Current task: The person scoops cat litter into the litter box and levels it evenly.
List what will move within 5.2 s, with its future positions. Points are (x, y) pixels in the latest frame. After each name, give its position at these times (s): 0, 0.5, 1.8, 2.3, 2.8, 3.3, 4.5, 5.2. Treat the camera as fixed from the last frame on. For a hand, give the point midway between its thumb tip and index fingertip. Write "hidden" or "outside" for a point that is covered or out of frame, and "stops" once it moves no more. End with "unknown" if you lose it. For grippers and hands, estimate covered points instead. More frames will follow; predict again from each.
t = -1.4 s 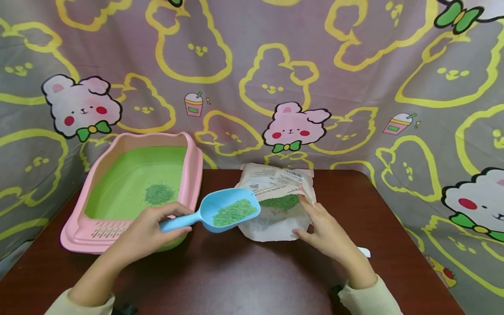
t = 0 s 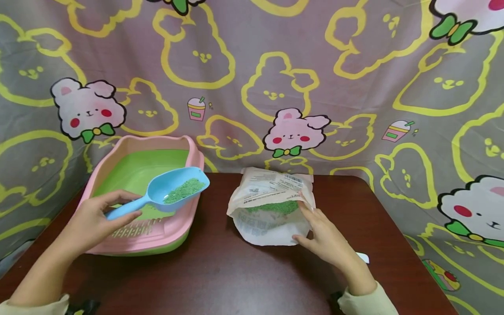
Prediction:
blue plastic litter scoop: (168, 192) (152, 186) (131, 191) (125, 192) (122, 193) (116, 192) (116, 191) (117, 187)
left hand: (140, 208) (123, 202) (109, 203) (101, 202) (97, 201) (91, 201) (90, 200) (89, 197)

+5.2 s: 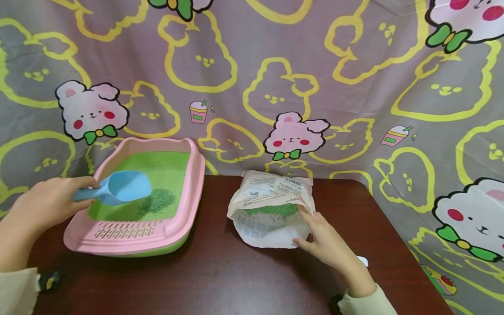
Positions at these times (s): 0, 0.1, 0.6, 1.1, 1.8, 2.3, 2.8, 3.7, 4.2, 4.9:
blue plastic litter scoop: (120, 188) (121, 187) (131, 180) (147, 175) (162, 171) (189, 186) (214, 211) (232, 226) (245, 223) (251, 216)
left hand: (91, 198) (92, 196) (104, 190) (120, 187) (133, 186) (161, 202) (187, 224) (208, 234) (225, 229) (237, 220)

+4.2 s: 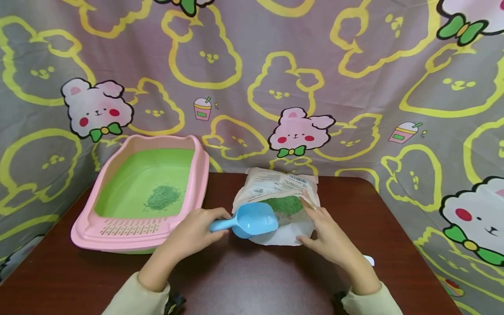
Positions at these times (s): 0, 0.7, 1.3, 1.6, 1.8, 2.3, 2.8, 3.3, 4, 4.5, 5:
blue plastic litter scoop: (249, 220) (256, 214) (258, 209) (262, 209) (262, 208) (266, 203) (270, 201) (270, 202) (269, 207) (269, 205) (275, 201)
left hand: (229, 227) (241, 217) (244, 213) (246, 210) (249, 209) (252, 207) (257, 202) (259, 204) (254, 211) (255, 210) (265, 202)

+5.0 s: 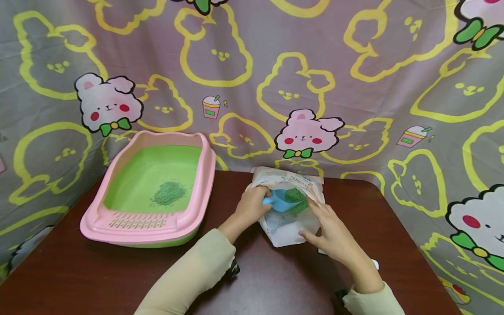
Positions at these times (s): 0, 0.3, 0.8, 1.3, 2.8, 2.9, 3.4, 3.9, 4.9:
blue plastic litter scoop: (281, 201) (283, 201) (281, 208) (278, 208) (245, 217) (241, 216) (219, 206) (191, 192) (152, 179)
left hand: (271, 202) (274, 202) (267, 213) (260, 216) (219, 225) (215, 224) (191, 217) (161, 205) (127, 191)

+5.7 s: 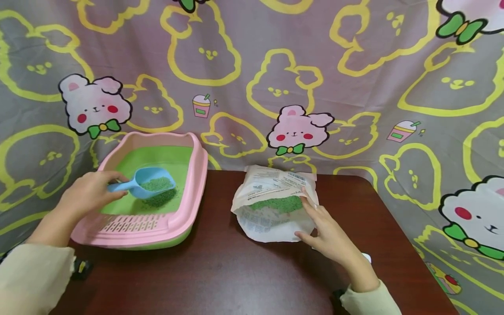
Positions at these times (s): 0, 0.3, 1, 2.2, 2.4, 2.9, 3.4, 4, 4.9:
blue plastic litter scoop: (147, 184) (146, 184) (142, 178) (135, 174) (137, 173) (140, 173) (158, 175) (196, 198) (231, 224)
left hand: (127, 189) (129, 187) (125, 181) (116, 179) (116, 179) (115, 182) (129, 191) (166, 214) (206, 232)

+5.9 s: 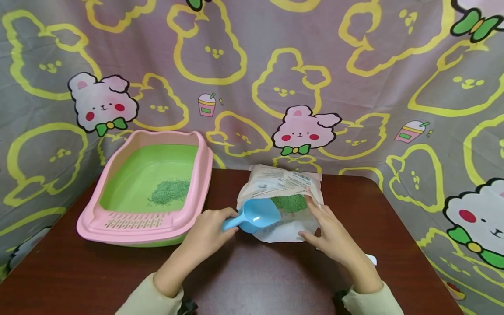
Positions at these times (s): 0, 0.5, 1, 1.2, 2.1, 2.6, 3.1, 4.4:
blue plastic litter scoop: (255, 216) (258, 211) (259, 208) (261, 207) (266, 202) (269, 198) (272, 196) (272, 202)
left hand: (237, 223) (244, 217) (245, 213) (247, 211) (254, 202) (260, 197) (263, 195) (262, 203)

